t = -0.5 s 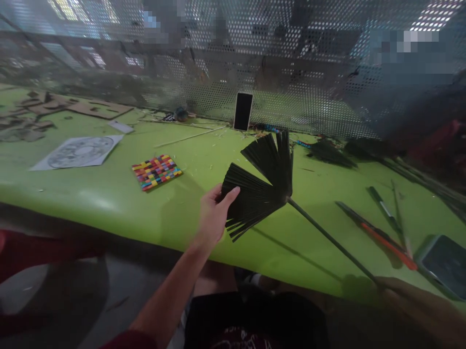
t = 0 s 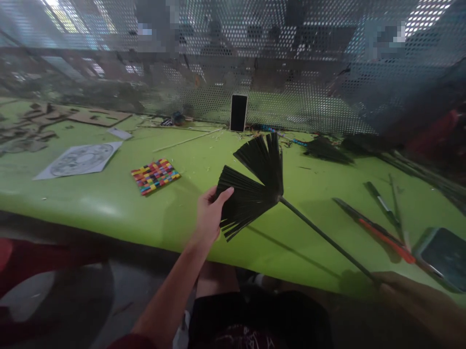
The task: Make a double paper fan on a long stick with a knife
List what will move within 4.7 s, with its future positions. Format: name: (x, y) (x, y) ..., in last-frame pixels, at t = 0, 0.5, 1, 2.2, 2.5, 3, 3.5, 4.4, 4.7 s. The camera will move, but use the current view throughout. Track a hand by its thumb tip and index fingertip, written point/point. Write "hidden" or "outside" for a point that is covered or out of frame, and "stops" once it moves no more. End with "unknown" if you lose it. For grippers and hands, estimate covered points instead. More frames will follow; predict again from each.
dark green pleated fan on a long stick: (279, 198) (301, 248) (305, 261) (302, 256) (301, 259) (300, 260) (303, 263) (310, 263) (309, 266)
left hand: (235, 187)/(233, 185) (259, 213)/(255, 207) (265, 210)/(258, 221) (263, 212)/(250, 221) (264, 212)/(251, 220) (264, 213)/(255, 219) (263, 216)/(248, 224) (268, 217)/(253, 223) (274, 215)/(272, 202)
right hand: (379, 277)/(361, 280) (236, 200)/(226, 187) (274, 202)/(270, 203) (291, 197)/(285, 193) (294, 199)/(286, 197) (295, 200)/(303, 201) (301, 204)/(312, 204) (305, 205)/(315, 206) (304, 205)/(308, 208)

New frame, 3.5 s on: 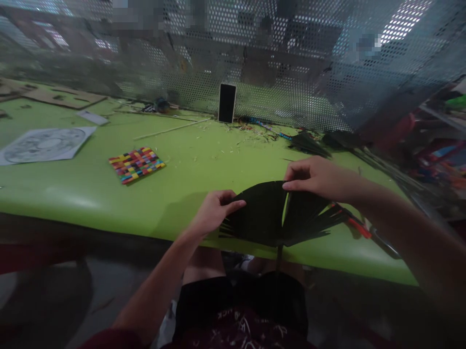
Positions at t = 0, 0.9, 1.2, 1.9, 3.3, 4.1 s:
dark green pleated fan on a long stick: (281, 239) (287, 239) (286, 241) (285, 242) (285, 241) (292, 242)
left hand: (248, 201)/(234, 209) (252, 202)/(239, 209) (257, 199)/(256, 188) (258, 196)/(248, 199) (278, 204)/(283, 191) (292, 200)/(280, 197)
right hand: (282, 188)/(291, 189) (285, 189)/(293, 190) (284, 189)/(288, 192) (296, 195)/(291, 198) (313, 226)/(306, 230) (296, 217)/(301, 230)

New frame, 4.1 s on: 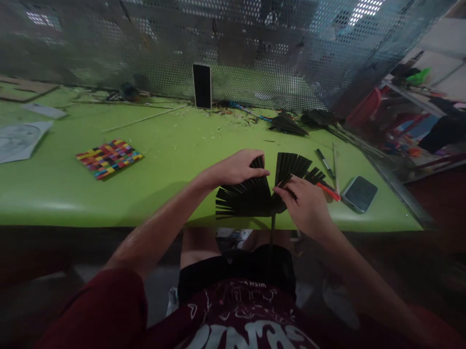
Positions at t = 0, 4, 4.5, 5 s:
dark green pleated fan on a long stick: (273, 208) (255, 208) (250, 205) (251, 208)
left hand: (271, 172)/(261, 171) (260, 214)/(253, 230) (256, 218)/(248, 229) (257, 218)/(248, 234)
right hand: (275, 187)/(281, 198) (270, 209)/(265, 212) (253, 203)/(260, 215) (254, 205)/(263, 216)

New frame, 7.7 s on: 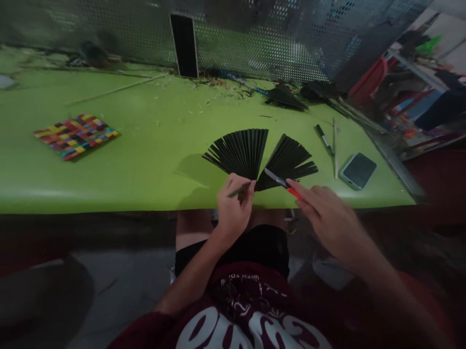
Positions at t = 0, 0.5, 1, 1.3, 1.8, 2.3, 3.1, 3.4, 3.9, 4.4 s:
orange utility knife: (291, 190) (300, 201) (288, 174) (288, 168) (301, 159) (293, 164) (288, 161) (293, 155) (288, 156) (316, 135)
left hand: (252, 184)/(253, 190) (249, 180)/(249, 184) (252, 188)/(252, 191) (253, 196)/(255, 194) (252, 196)/(251, 196) (251, 185)/(251, 190) (247, 192)/(247, 194) (256, 201)/(256, 205) (252, 200)/(252, 205) (247, 202)/(247, 207)
right hand: (302, 203)/(290, 182) (302, 204)/(301, 202) (293, 177)/(280, 173) (293, 164)/(284, 166) (299, 164)/(290, 158) (287, 173)/(285, 164) (279, 170)/(278, 158) (283, 162)/(271, 162) (279, 171)/(275, 161) (316, 138)/(306, 128)

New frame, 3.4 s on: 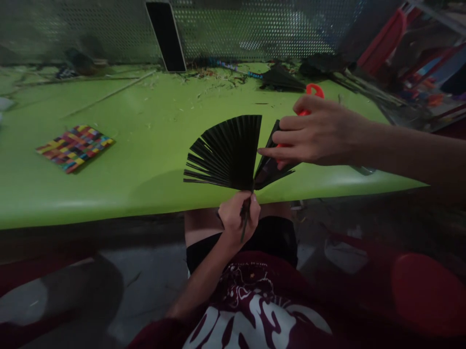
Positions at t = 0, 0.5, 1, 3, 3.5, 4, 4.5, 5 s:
dark green pleated fan on a long stick: (253, 188) (249, 187) (249, 184) (295, 148) (307, 147) (289, 175) (275, 145) (274, 141)
orange utility knife: (288, 143) (284, 145) (314, 118) (324, 169) (341, 169) (307, 184) (393, 204) (278, 223)
left hand: (254, 196)/(254, 200) (248, 196)/(250, 200) (243, 199)/(245, 203) (142, 270)/(144, 269) (169, 246)/(168, 237) (245, 235)/(248, 222) (272, 231)/(274, 236) (263, 247)/(266, 244)
right hand: (276, 154)/(266, 153) (274, 163)/(271, 152) (314, 121)/(304, 110) (332, 151)/(339, 156) (351, 142)/(362, 154) (325, 148)/(327, 162) (369, 185)/(365, 191) (277, 226)/(268, 211)

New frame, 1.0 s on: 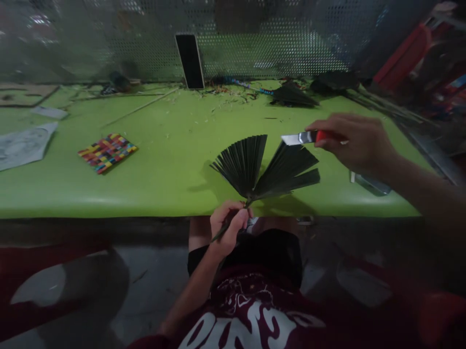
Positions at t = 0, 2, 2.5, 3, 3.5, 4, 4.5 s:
dark green pleated fan on a long stick: (250, 196) (300, 163) (311, 163) (292, 190) (278, 161) (273, 159) (274, 165)
orange utility knife: (317, 137) (329, 186) (346, 188) (310, 200) (400, 231) (277, 238) (277, 233)
left hand: (243, 210)/(245, 214) (146, 269)/(148, 268) (173, 249)/(173, 240) (247, 246)/(251, 233) (272, 245)/(274, 251) (259, 261)/(263, 259) (257, 270)/(257, 265)
right hand: (316, 140)/(308, 129) (337, 169)/(344, 175) (357, 161)/(366, 175) (329, 166)/(330, 180) (373, 209)/(370, 214) (276, 241)/(268, 225) (279, 234)/(271, 216)

